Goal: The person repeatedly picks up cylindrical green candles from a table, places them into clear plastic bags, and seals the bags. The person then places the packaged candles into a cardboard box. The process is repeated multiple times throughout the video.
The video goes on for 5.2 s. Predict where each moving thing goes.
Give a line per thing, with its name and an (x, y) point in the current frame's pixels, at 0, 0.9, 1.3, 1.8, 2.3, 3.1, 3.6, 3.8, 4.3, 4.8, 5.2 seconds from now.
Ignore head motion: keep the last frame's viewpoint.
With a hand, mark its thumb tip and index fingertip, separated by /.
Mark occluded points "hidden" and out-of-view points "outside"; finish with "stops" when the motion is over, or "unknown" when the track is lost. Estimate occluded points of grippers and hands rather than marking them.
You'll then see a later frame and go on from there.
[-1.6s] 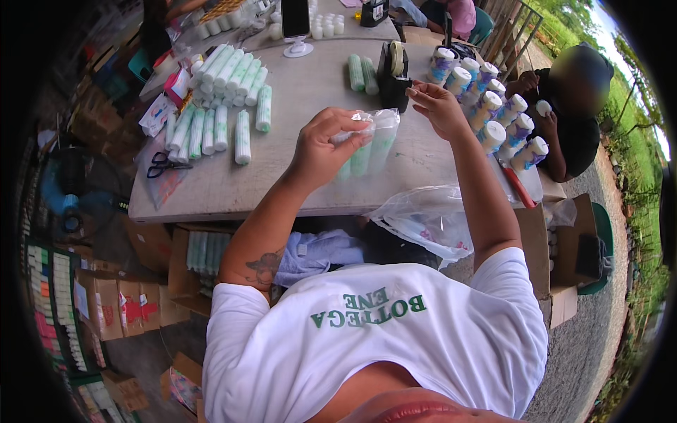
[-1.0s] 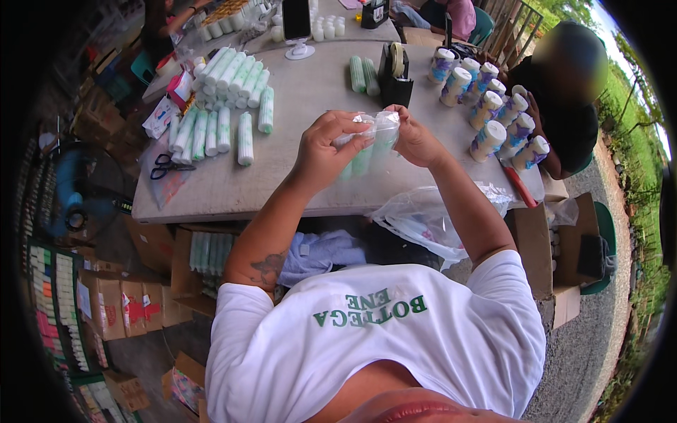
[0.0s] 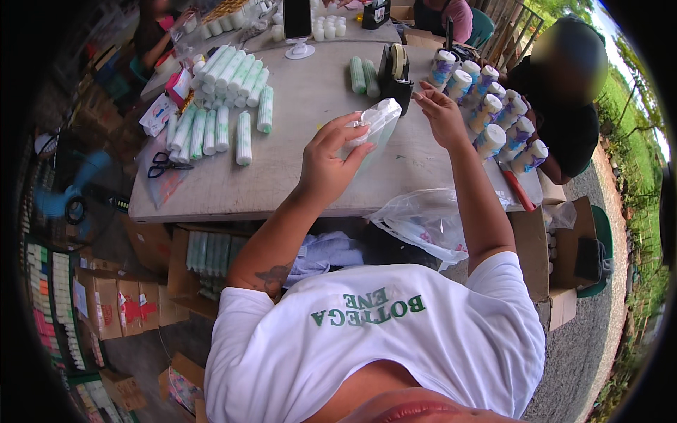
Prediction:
clear pack of three green candles: (370, 133) (364, 133) (361, 127) (365, 117) (367, 115) (375, 119) (321, 141) (169, 209) (170, 287) (169, 283) (164, 266)
left hand: (368, 147)/(363, 130) (364, 143)/(351, 117) (367, 139)/(333, 104) (375, 138)/(338, 100) (377, 138)/(348, 100) (376, 147)/(361, 117) (308, 170)/(308, 155) (196, 216)/(198, 201) (201, 283)/(205, 284) (206, 288)/(205, 289) (195, 271)/(194, 268)
right hand: (416, 95)/(414, 99) (407, 79)/(412, 82) (404, 93)/(406, 95) (400, 103)/(395, 106) (377, 117)/(372, 118) (379, 153)/(395, 142) (354, 178)/(343, 156) (348, 195)/(338, 177) (315, 198)/(311, 192) (326, 188)/(321, 183) (326, 188)/(322, 182)

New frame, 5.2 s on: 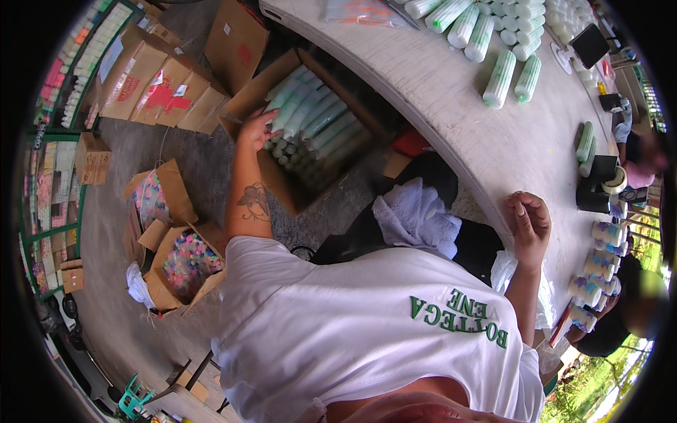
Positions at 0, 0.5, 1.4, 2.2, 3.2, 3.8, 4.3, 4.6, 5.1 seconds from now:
clear pack of three green candles: (290, 104) (360, 136) stops
clear plastic bag: hidden hidden hidden hidden (545, 297) (556, 216) (556, 273) (540, 270) (520, 267)
left hand: (274, 110)/(272, 104) (278, 88)/(271, 92) (409, 15)/outside (335, 3)/outside (532, 315)/(568, 289) (575, 190)/(569, 188) (532, 268)/(540, 246) (559, 250)/(556, 249) (549, 232)/(543, 238)
right hand: (518, 207)/(519, 197) (514, 211)/(516, 202) (549, 242)/(552, 238) (549, 256)/(549, 253) (544, 312)/(533, 311) (541, 295)/(568, 281) (562, 297)/(560, 292) (566, 263)/(565, 259) (562, 259)/(560, 261)

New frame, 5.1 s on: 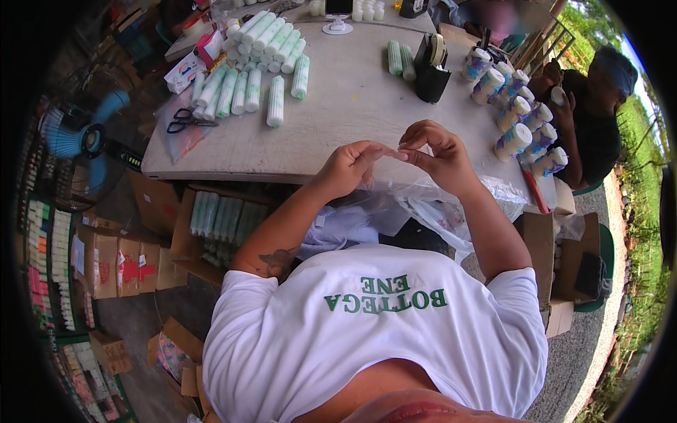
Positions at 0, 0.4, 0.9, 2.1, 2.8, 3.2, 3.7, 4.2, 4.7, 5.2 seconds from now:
clear plastic bag: (383, 192) (374, 191) (323, 198) (234, 189) (198, 141) (190, 145) (191, 149) (189, 149) (195, 136) (200, 139)
green and white cylindrical candle: hidden hidden hidden (256, 36) (190, 84) (203, 147) (205, 153) (201, 156) (203, 148) (208, 150)
green and white cylindrical candle: hidden hidden hidden hidden hidden (238, 29) (250, 36) (162, 120) (162, 133) (163, 142)
green and white cylindrical candle: hidden hidden hidden (237, 26) (237, 26) (237, 26) (237, 26) (237, 26) (231, 25) (251, 4)
left hand: (380, 147)/(392, 156) (379, 186)/(379, 181) (313, 178)/(322, 182) (218, 172)/(229, 165) (180, 121)/(191, 119) (160, 137)/(180, 119) (163, 137)/(181, 124) (166, 136)/(182, 117) (163, 151)/(181, 127) (168, 150)/(188, 127)
right hand: (401, 150)/(408, 153) (387, 189)/(394, 182) (345, 221)/(337, 205) (262, 48)/(252, 24) (196, 86)/(186, 60) (202, 112)/(194, 111) (261, 32)/(261, 16) (192, 138)/(178, 120) (244, 32)/(222, 30) outside

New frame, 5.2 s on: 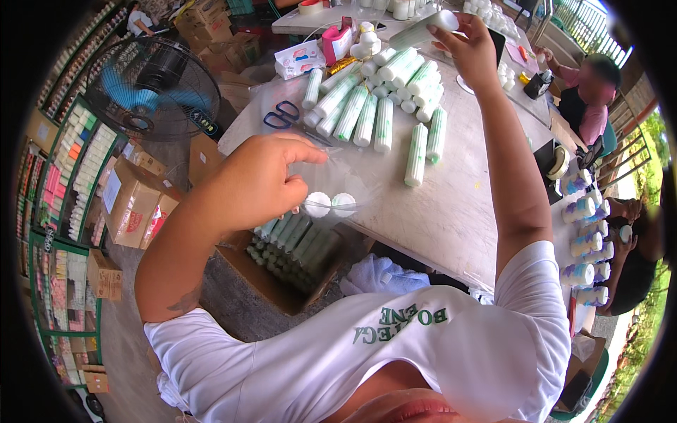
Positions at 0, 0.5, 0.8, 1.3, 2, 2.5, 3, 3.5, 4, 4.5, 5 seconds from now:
clear plastic bag: (336, 185) (419, 198) (523, 196) (495, 228) (499, 232) (501, 228) (488, 240) stops
green and white cylindrical candle: (344, 204) (430, 229) (530, 203) (510, 228) (512, 223) (511, 213) (499, 227) stops
green and white cylindrical candle: (317, 204) (423, 248) (520, 212) (490, 249) (491, 241) (501, 241) (483, 256) stops
green and white cylindrical candle: (423, 30) (464, 153) (545, 175) (496, 222) (499, 226) (501, 219) (485, 235) stops
left hand: (291, 181)/(322, 158) (439, 139)/(449, 124) (525, 173)/(540, 152) (469, 285)/(492, 268) (476, 316)/(504, 303) (483, 234)/(488, 231) (474, 224)/(479, 204) (478, 208)/(481, 197) (480, 213)/(481, 207) (479, 212)/(481, 206) (481, 233)/(490, 211)
right hand: (444, 29)/(445, 19) (489, 157)/(512, 120) (535, 197)/(555, 169) (486, 286)/(485, 275) (500, 267)/(536, 250) (519, 262)/(540, 256) (508, 272)/(513, 253) (506, 265)/(515, 248) (509, 271)/(516, 254) (507, 271)/(508, 254) (511, 276)/(512, 261)

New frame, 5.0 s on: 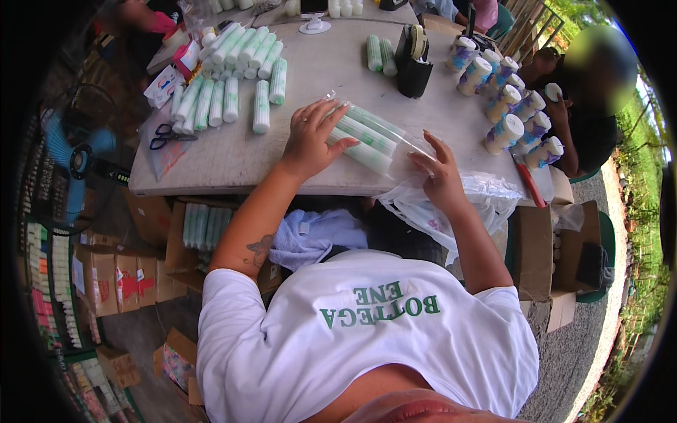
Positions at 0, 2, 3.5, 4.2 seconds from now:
green and white cylindrical candle: (374, 124) (367, 122) (348, 122) (348, 118)
green and white cylindrical candle: (361, 153) (352, 147) (342, 152) (349, 148)
green and white cylindrical candle: (366, 136) (360, 134) (347, 136) (350, 132)
left hand: (351, 139)/(345, 114) (359, 170)/(361, 167) (359, 175)/(360, 172) (368, 166)/(367, 164)
right hand: (423, 169)/(410, 151) (422, 164)/(405, 149) (418, 150)/(428, 107) (431, 161)/(429, 157)

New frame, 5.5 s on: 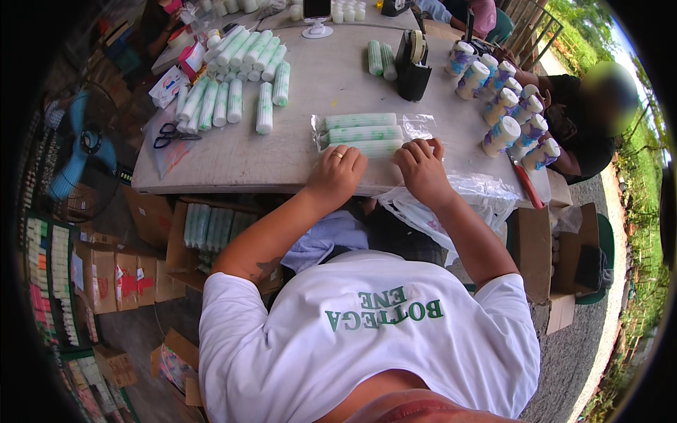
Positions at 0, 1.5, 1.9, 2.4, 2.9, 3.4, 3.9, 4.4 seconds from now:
green and white cylindrical candle: (365, 149) (373, 148) (377, 147) (384, 148) stops
left hand: (360, 168)/(360, 162) (365, 161)/(373, 147) (372, 163)/(371, 157) (377, 161)/(378, 149) (378, 157)/(384, 148) (380, 158)/(384, 149) (381, 155)/(380, 143) (379, 154)/(379, 143)
right hand: (399, 163)/(399, 156) (389, 161)/(389, 157) (390, 163)/(390, 156) (398, 162)/(399, 157) (399, 160)/(403, 155) (419, 55)/(419, 63) (418, 117)/(421, 117) (400, 159)/(419, 142)

